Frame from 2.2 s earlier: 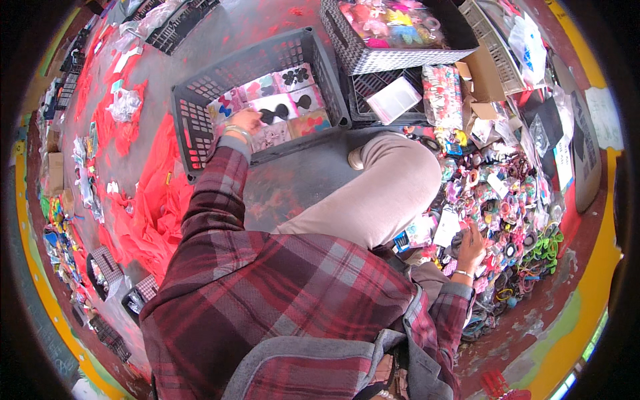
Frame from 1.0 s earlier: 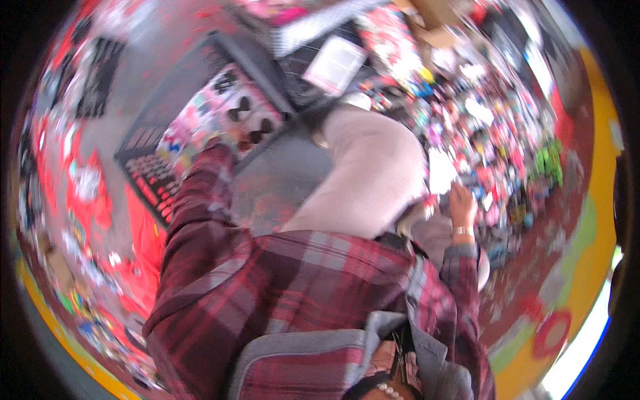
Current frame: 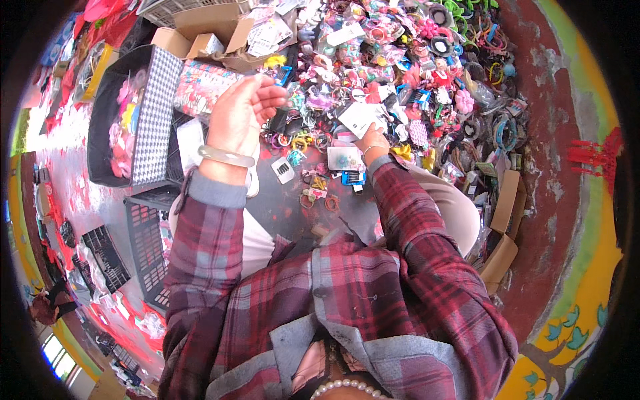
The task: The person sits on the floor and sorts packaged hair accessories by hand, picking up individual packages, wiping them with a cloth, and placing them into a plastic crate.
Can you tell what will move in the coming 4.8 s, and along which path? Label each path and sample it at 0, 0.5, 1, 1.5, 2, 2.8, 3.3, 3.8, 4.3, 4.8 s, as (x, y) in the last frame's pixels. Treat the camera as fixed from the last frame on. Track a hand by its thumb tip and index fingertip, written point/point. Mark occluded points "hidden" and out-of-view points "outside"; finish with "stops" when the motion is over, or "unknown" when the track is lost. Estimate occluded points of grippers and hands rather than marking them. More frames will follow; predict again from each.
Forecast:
pink package of pastel bunny hair clips: (358, 118) (363, 116) (330, 65) (306, 75) (294, 74) (277, 65) (309, 40) (273, 42) (280, 38) (273, 43)
grey wiping cloth: (403, 133) (395, 132) (384, 131) (384, 137) (370, 140) (379, 144) (353, 111) (348, 112) (336, 130) (341, 125)
left hand: (256, 74)/(272, 76) (271, 73)/(285, 75) (266, 60)/(281, 61) (271, 60)/(291, 46) (263, 61)/(284, 48) (255, 59)/(266, 49) (264, 55)/(293, 52) (271, 55)/(291, 41) (284, 64)/(301, 49) (274, 59)/(294, 46)
right hand: (359, 143)/(377, 125) (366, 133)/(371, 129) (362, 89)/(349, 85) (378, 86)/(368, 85) (349, 97)/(351, 103) (355, 110)/(344, 101) (346, 76)/(343, 61) (338, 84)/(346, 74) (316, 92)/(322, 96) (331, 89)/(330, 95)

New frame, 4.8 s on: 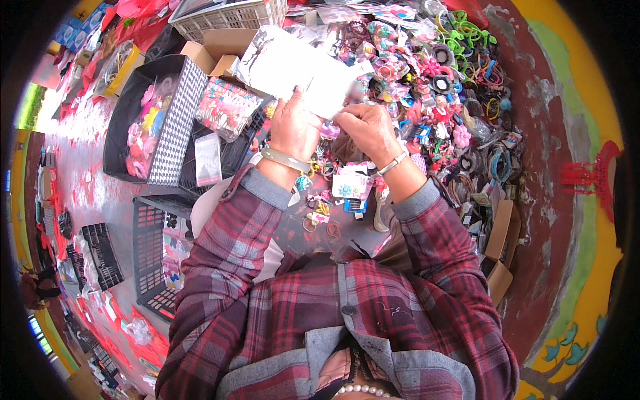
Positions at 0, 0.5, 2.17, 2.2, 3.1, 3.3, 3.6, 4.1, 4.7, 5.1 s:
pink package of pastel bunny hair clips: (297, 72) (287, 69) (300, 72) (303, 72) (300, 88) (306, 88) (303, 93) (329, 70) (315, 80) (322, 80)
grey wiping cloth: (348, 147) (351, 138) (355, 129) (356, 130) hidden hidden hidden (356, 141) (351, 139) (352, 146)
left hand: (297, 86)/(313, 77) (294, 81)/(304, 71) (301, 89)/(309, 80) (303, 92)/(311, 81) (296, 92)/(306, 85) (307, 95)/(314, 90) (302, 88)/(314, 89) (312, 84)/(317, 87) (321, 92)/(318, 87) (327, 96)/(325, 92)
right hand: (342, 116)/(340, 121) (338, 107)/(347, 111) (353, 96)/(358, 97) (354, 97)/(360, 97) (365, 95)/(366, 87) (350, 117)/(347, 104) (346, 120)/(337, 107) (360, 97)/(357, 101) (350, 101)/(351, 86) (346, 105)/(342, 87)

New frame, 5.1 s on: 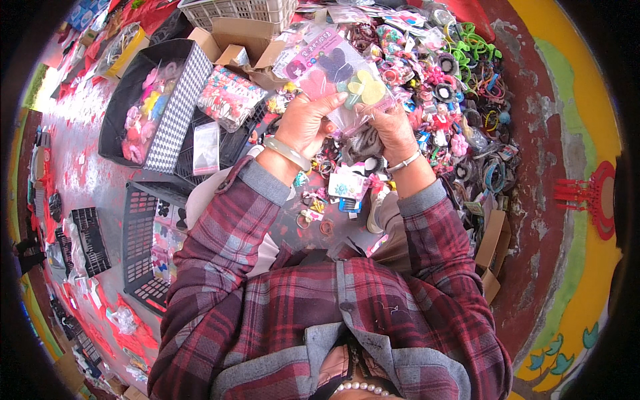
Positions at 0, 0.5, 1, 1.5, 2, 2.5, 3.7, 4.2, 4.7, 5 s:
grey wiping cloth: (361, 146) (369, 149) (364, 144) (368, 146) (369, 149) (376, 140) (368, 141) (367, 136) stops
left hand: (342, 94)/(340, 90) (337, 89)/(343, 91) (336, 91)/(343, 89) (340, 94)/(342, 93) (339, 94)/(341, 89) (340, 100)/(337, 87) (343, 102)/(342, 90) (326, 86)/(329, 83) (322, 83)/(323, 80) (321, 83)/(324, 78)
right hand: (359, 105)/(356, 87) (362, 113)/(357, 92) (366, 102)/(363, 88) (362, 117)/(358, 94) (361, 120)/(357, 96) (374, 109)/(368, 101) (374, 100)/(369, 91) (378, 98)/(371, 97) (382, 94)/(382, 91) (385, 96)/(385, 97)

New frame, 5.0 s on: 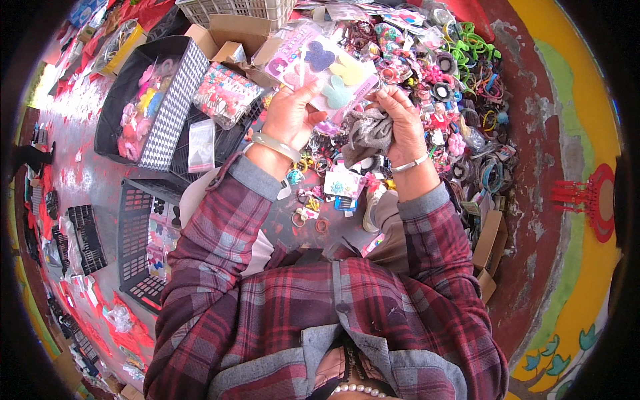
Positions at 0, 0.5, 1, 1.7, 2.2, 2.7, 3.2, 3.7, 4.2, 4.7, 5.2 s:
pink package of pastel bunny hair clips: (322, 71) (313, 66) (311, 66) (317, 66) (329, 71) (346, 63) (308, 65) (329, 63) (331, 91) (336, 108) (345, 121)
grey wiping cloth: (367, 135) (365, 136) (361, 138) (352, 146) (363, 135) (377, 117) (365, 101) (352, 83) (354, 88) (357, 91) (377, 100)
left hand: (317, 81)/(319, 75) (311, 78)/(311, 71) (310, 77)/(310, 73) (318, 81)/(321, 72) (326, 86)/(331, 77) (328, 86)/(344, 88) (319, 93)/(324, 69) (331, 106)/(349, 79) (320, 75)/(347, 68) (324, 78)/(357, 77) (339, 105)/(357, 98)
right hand: (381, 93)/(381, 94) (376, 93)/(375, 90) (366, 100)/(364, 100) (357, 103)/(355, 94) (372, 94)/(371, 94) (381, 95)/(379, 89) (350, 115)/(346, 100) (343, 109)/(340, 83) (347, 115)/(354, 80) (347, 115)/(345, 80) (386, 88)/(391, 71)

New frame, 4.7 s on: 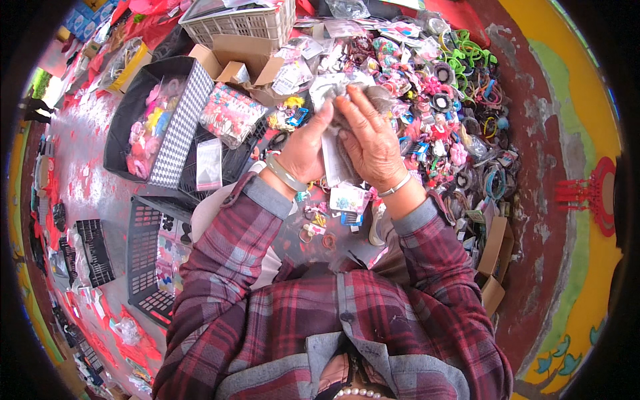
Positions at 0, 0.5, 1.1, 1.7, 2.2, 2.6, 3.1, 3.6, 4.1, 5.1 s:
pink package of pastel bunny hair clips: (336, 128) (345, 139) (343, 167) (334, 135) (334, 131) (350, 135) (348, 141) (343, 132) (318, 98) (318, 90)
grey wiping cloth: (355, 110) (375, 118) (363, 157) (406, 105) (317, 119) (347, 92) (368, 109) (424, 103) (316, 120) (360, 99)
left hand: (323, 100)/(354, 97) (339, 124)/(356, 116) (356, 156)/(373, 144) (316, 112)/(336, 108) (298, 102)/(329, 97) (332, 113)/(358, 111) (341, 131)/(352, 115) (332, 125)/(343, 106) (295, 95)/(317, 95) (292, 87)/(314, 76)
right hand: (346, 134)/(343, 101) (382, 105)/(386, 88) (355, 122)/(351, 110) (426, 89)/(420, 81) (325, 140)/(323, 106) (356, 109)/(364, 87) (375, 105)/(372, 99) (437, 93)/(431, 83) (332, 153)/(315, 128) (352, 122)/(349, 105)

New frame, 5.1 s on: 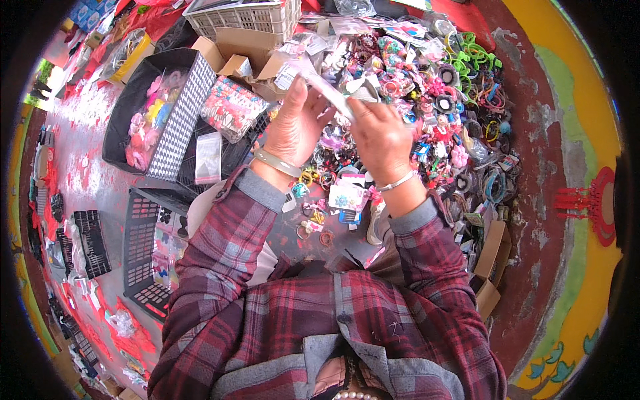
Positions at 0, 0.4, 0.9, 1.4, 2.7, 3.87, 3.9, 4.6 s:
pink package of pastel bunny hair clips: (322, 86) (293, 93) (319, 97) (342, 143) (316, 116) (149, 281) (157, 279) (185, 274)
grey wiping cloth: (364, 97) (364, 150) (321, 97) (354, 94) (361, 177) (230, 370) (225, 367) (203, 267)
left hand: (296, 82)/(319, 72) (299, 87)/(312, 78) (285, 81)/(329, 78) (333, 108)/(366, 106) (287, 95)/(314, 93) (152, 289)/(151, 286) (156, 288)/(155, 286) (178, 277)/(174, 278)
right hand: (355, 120)/(353, 103) (369, 122)/(365, 102) (325, 142)/(315, 114) (356, 115)/(358, 84) (358, 145)/(353, 149) outside/(196, 370) (228, 397)/(188, 366) (167, 255)/(170, 201)

